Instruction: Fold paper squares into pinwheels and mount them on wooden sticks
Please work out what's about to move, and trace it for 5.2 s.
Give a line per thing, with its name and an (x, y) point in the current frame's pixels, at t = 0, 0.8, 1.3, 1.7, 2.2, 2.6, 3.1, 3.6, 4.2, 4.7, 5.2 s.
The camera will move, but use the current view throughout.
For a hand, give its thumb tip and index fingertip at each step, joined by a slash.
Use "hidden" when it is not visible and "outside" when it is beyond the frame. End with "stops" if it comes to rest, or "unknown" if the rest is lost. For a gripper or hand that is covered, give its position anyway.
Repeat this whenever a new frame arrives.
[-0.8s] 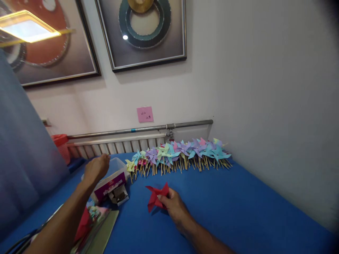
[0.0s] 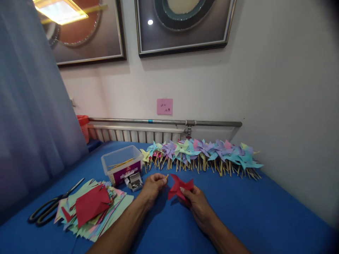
wooden stick: (167, 177) (163, 182) (170, 185) hidden hidden hidden hidden hidden hidden hidden hidden
left hand: (169, 179)/(166, 180) (166, 173)/(164, 177) (172, 185)/(170, 187) (175, 194)/(174, 194) stops

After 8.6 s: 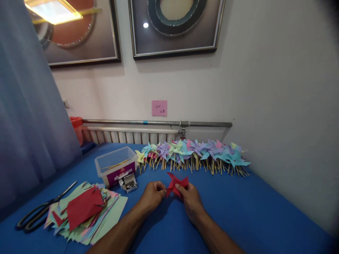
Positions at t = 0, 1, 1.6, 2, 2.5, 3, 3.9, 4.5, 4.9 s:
red paper pinwheel: (176, 185) hidden (174, 175) (171, 176) (177, 173) (175, 170) (176, 169) (173, 171) (170, 170)
wooden stick: hidden hidden (172, 191) (170, 190) (174, 186) (174, 182) (176, 182) (174, 180) (172, 179)
right hand: (174, 183)/(175, 182) (173, 183)/(172, 186) (170, 186)/(171, 189) (169, 187)/(173, 191) (172, 183)/(174, 185) (171, 187)/(175, 186) (173, 184)/(176, 183) (171, 188)/(175, 188) (171, 186)/(174, 186)

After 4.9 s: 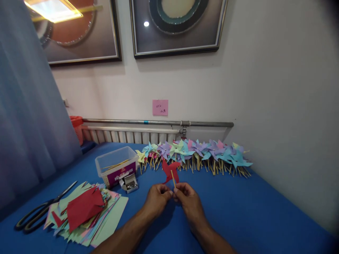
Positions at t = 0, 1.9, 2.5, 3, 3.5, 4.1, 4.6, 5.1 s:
red paper pinwheel: (171, 170) (185, 169) (227, 158) (225, 159) (226, 160) (226, 174) (229, 176) (230, 172)
wooden stick: (174, 180) (184, 182) (227, 168) hidden hidden hidden hidden hidden
left hand: (174, 191)/(170, 196) (168, 192)/(168, 197) (168, 196)/(168, 201) (168, 198)/(169, 204) (168, 199)/(169, 204) stops
right hand: (172, 187)/(176, 187) (181, 179)/(184, 184) (227, 168)/(224, 169) (224, 168)/(221, 169) (227, 170)/(223, 170) (231, 173)/(231, 173) (234, 176)/(229, 167) (236, 168)/(232, 168)

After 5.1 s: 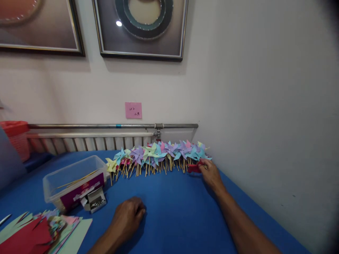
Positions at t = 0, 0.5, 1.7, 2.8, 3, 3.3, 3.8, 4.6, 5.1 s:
red paper square: (26, 238) (26, 238) (26, 238) (26, 238) (26, 238) (26, 238) (26, 238) (32, 236) (83, 221)
left hand: (140, 209)/(142, 212) (140, 209)/(142, 213) (138, 202)/(140, 205) (131, 200)/(131, 201) (131, 201)/(131, 201) (126, 225)/(127, 226) outside outside/(28, 253) (71, 224)/(78, 222)
right hand: (199, 164)/(197, 164) (198, 158)/(197, 160) (139, 198)/(136, 201) (144, 201)/(140, 204) (143, 202)/(140, 204) (142, 203)/(138, 205) outside outside outside

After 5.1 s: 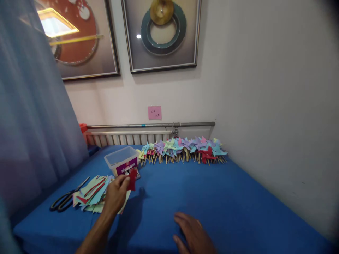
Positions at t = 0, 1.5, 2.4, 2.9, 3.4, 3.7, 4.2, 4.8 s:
red paper square: (132, 180) (167, 168) (163, 174) (165, 177) (166, 176) stops
left hand: (129, 177)/(130, 178) (167, 176)/(169, 174) (160, 167)/(156, 170) (157, 171)/(159, 172) (159, 172)/(163, 173) (160, 172)/(163, 175) (163, 171)/(162, 172) (163, 173)/(162, 175)

